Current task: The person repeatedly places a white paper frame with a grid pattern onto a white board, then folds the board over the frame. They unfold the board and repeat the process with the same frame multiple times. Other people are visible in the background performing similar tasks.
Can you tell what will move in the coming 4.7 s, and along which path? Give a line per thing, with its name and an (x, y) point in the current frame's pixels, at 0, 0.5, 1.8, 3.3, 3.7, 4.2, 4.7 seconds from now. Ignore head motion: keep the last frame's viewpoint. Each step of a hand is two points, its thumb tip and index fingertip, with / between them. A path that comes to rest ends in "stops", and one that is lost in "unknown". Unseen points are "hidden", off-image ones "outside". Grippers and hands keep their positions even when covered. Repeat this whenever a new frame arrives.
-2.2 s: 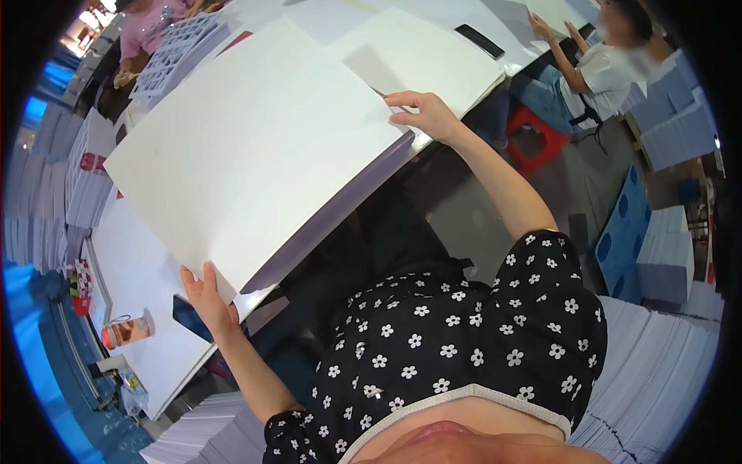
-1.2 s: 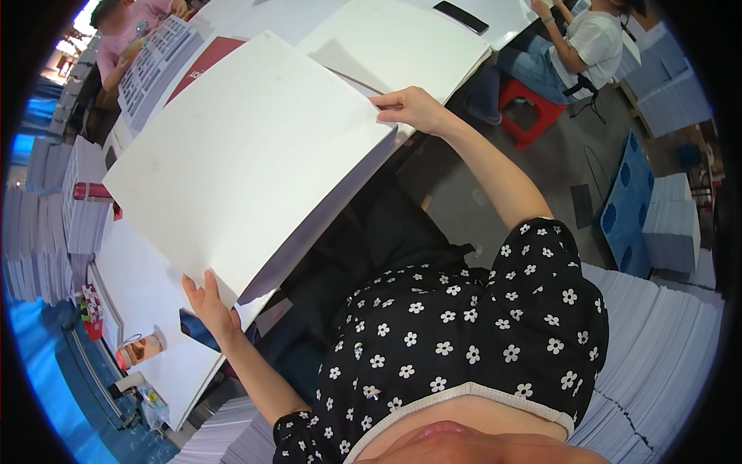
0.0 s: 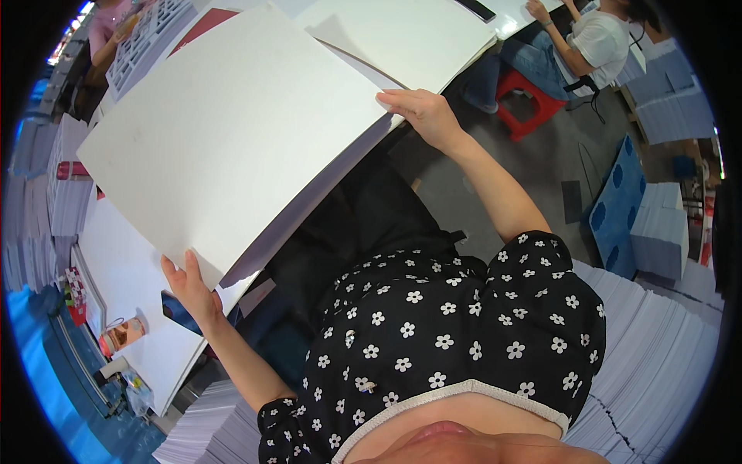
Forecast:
large white board: (232, 137) (237, 146) (240, 150) (222, 163) (225, 155) (261, 151) (269, 141)
left hand: (188, 251)/(173, 239) (192, 250)/(178, 237) (202, 248)/(189, 232) (205, 226)/(191, 212) (166, 175)/(157, 167) (168, 187)/(158, 183) (189, 223)/(175, 213)
right hand: (395, 110)/(381, 96) (358, 175)/(336, 139) (334, 197)/(302, 181) (283, 265)/(238, 265) (281, 270)/(236, 267) (281, 131)/(274, 105) (372, 109)/(386, 96)

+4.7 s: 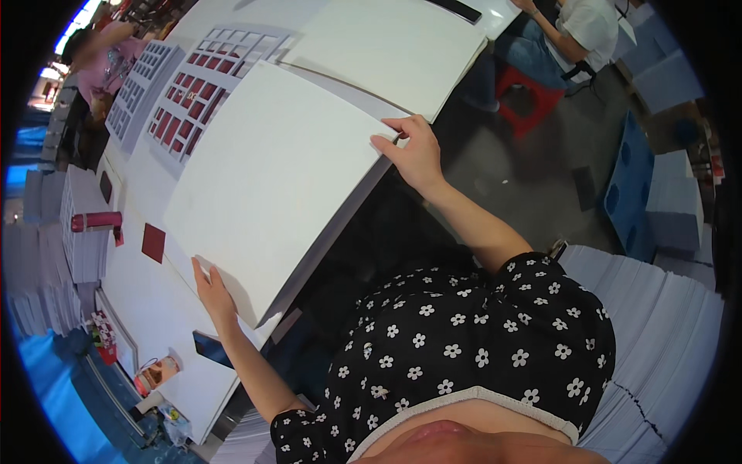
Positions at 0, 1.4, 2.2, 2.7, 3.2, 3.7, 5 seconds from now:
large white board: (278, 183) (273, 178) (259, 183) (267, 180) (262, 190) (262, 211) (249, 205)
left hand: (212, 268)/(197, 259) (219, 261)/(198, 254) (224, 262)/(201, 256) (226, 263)/(202, 256) (230, 253)/(205, 250) (221, 253)/(202, 247) (199, 379)/(184, 338)
right hand: (374, 140)/(387, 123) (305, 96)/(318, 84) (275, 67)/(282, 65) (278, 65)/(280, 58) (224, 151)/(215, 123) (188, 221)/(172, 207) (430, 118)/(435, 94)

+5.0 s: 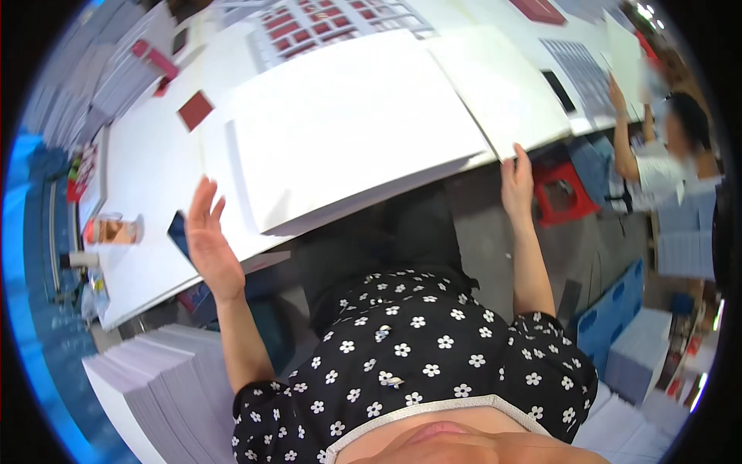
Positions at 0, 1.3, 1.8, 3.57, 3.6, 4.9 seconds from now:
white grid frame: (336, 21) (336, 21) (336, 21) (341, 84) (343, 92) (342, 121)
right hand: (506, 158)/(517, 145) (514, 137)/(518, 125) (515, 94)/(520, 80) (431, 133)/(390, 85) (435, 151)/(395, 102) (446, 161)/(458, 136)

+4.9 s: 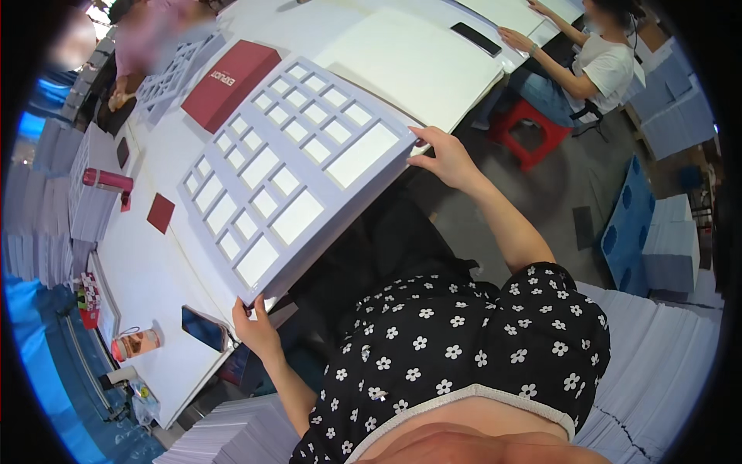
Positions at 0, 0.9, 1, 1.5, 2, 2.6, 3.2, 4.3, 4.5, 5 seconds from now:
white grid frame: (290, 172) (277, 153) stops
left hand: (260, 297)/(243, 295) (201, 431)/(163, 402) outside outside outside outside outside (104, 432)/(96, 447) (82, 414)/(72, 417) (78, 310)/(72, 311)
right hand: (409, 163)/(411, 130) (453, 113)/(448, 107) (442, 112)/(437, 105) (457, 106)/(452, 100) (467, 96)/(463, 94) (472, 74)/(467, 71) (367, 15)/(352, 10) (140, 244)/(140, 228) (155, 257)/(156, 235) (166, 269)/(157, 244)

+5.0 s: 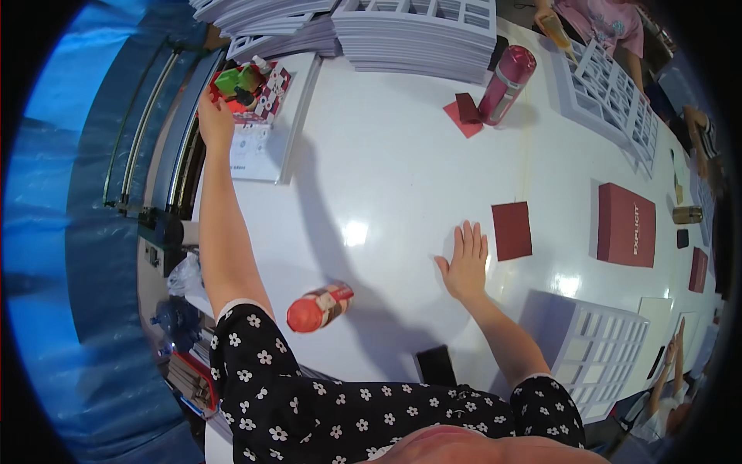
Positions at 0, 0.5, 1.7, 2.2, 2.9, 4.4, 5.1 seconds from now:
small bottle with black cap: (245, 96) (238, 99) outside hidden hidden outside hidden
left hand: (223, 96)/(209, 83) (222, 100)/(220, 94) (499, 345)/(504, 315) (481, 364)/(487, 348) (479, 428)/(483, 417) (575, 447)/(582, 438) (541, 435)/(547, 425)
right hand: (439, 257)/(461, 229) (437, 260)/(460, 232) outside outside outside outside outside

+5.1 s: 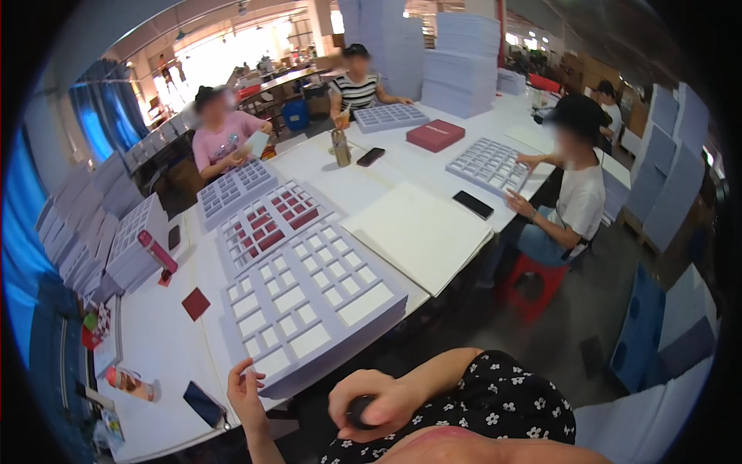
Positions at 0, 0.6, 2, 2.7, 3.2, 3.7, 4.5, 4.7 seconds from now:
small bottle with black cap: (364, 412) hidden (250, 422) (160, 431) (164, 424) stops
large white board: (420, 234) (420, 234) (420, 234) (420, 234) (413, 237) (417, 230) (428, 229) (413, 214)
left hand: (249, 371)/(248, 361) (228, 393)/(227, 384) (295, 428)/(286, 415) (172, 431)/(166, 438) (182, 450)/(173, 460) (201, 415)/(188, 408) (246, 388)/(232, 375) (237, 381)/(234, 369)
right hand: (343, 435)/(345, 426) outside/(222, 463) (285, 444)/(238, 396) (375, 318)/(367, 292) (452, 242)/(457, 237) (427, 277)/(429, 274) (467, 271)/(465, 266) (447, 254)/(445, 251)

